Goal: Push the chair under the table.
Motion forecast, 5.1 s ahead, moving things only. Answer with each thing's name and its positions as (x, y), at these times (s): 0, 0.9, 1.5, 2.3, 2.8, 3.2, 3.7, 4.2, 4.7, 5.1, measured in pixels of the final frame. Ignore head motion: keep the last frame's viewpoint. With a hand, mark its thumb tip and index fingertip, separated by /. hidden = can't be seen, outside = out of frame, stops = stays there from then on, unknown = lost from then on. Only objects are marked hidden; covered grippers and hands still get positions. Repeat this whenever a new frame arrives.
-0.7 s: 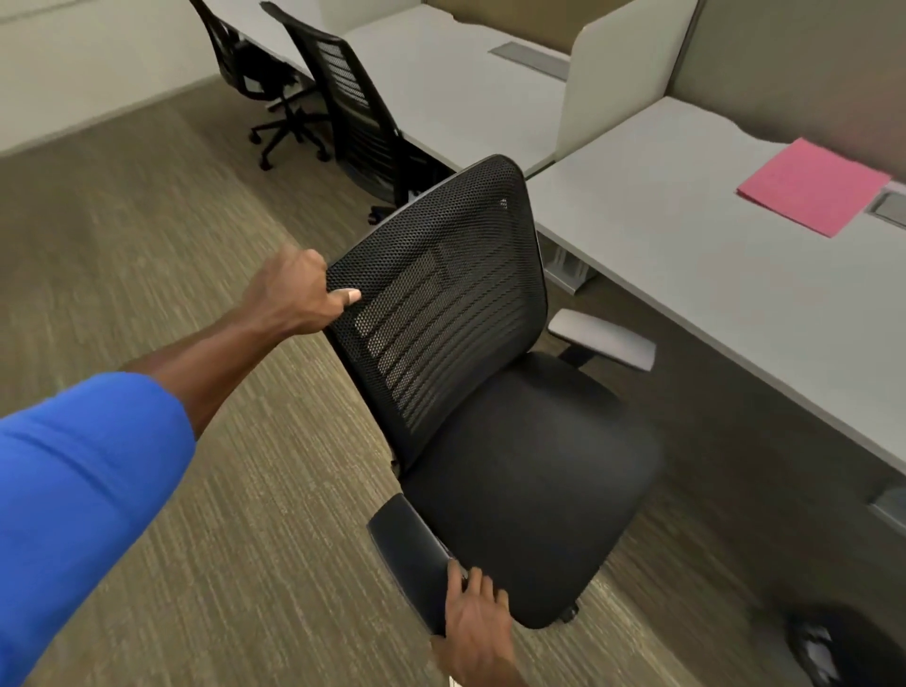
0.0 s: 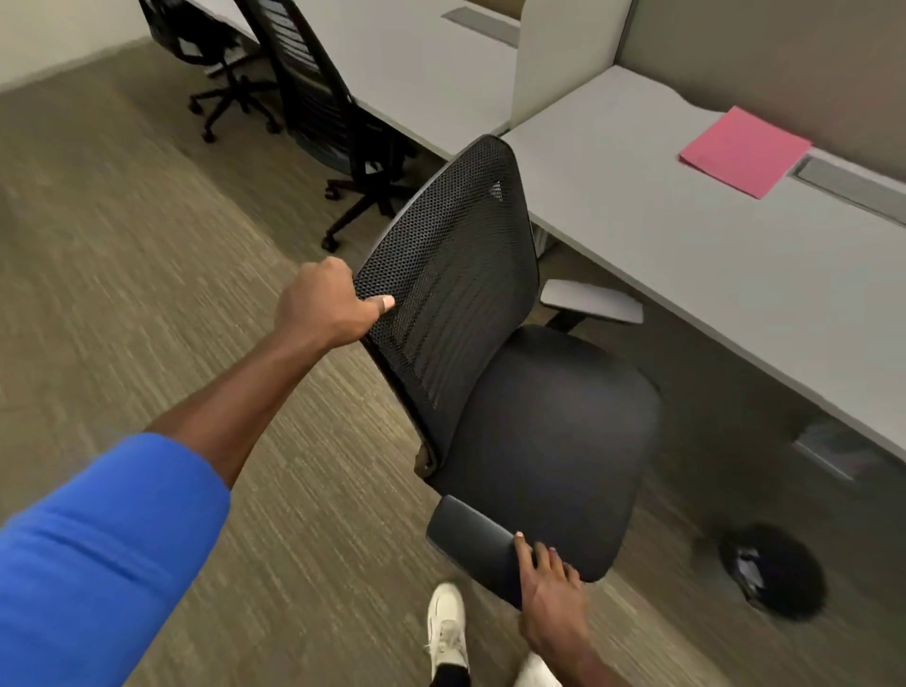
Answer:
black mesh-back office chair: (495, 375) (616, 466) (654, 526) (630, 548) (639, 524) (682, 522) (747, 495) (757, 438) (722, 344) (705, 298)
left hand: (393, 299)/(347, 306) (596, 504)/(567, 530) (619, 502)/(597, 504) (573, 480)/(550, 418) (558, 454)/(542, 405) (585, 448)/(564, 400) (638, 407)/(609, 373) (654, 335)/(635, 320) (662, 254)/(642, 250) (671, 222)/(648, 221)
right hand: (531, 595)/(523, 528) (754, 672)/(739, 601) (691, 657)/(704, 594) outside/(796, 683) (733, 640)/(792, 628) (773, 622)/(830, 608) (822, 554)/(872, 542) (834, 469)/(881, 456) (800, 368)/(846, 364) (805, 321)/(848, 322)

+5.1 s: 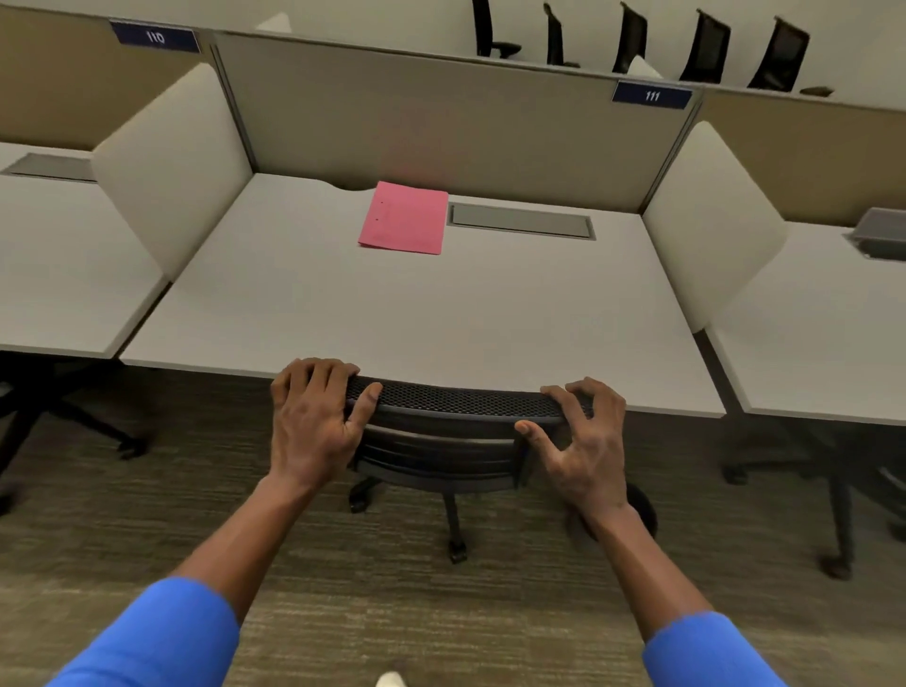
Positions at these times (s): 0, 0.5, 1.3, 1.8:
black mesh-back office chair: (442, 436) (443, 412) (448, 401) (452, 413)
left hand: (369, 385)/(351, 379) (367, 362)/(349, 357) (366, 348)/(350, 348) (380, 353)/(352, 350)
right hand: (522, 420)/(547, 393) (516, 395)/(541, 371) (512, 381)/(535, 359) (518, 385)/(546, 359)

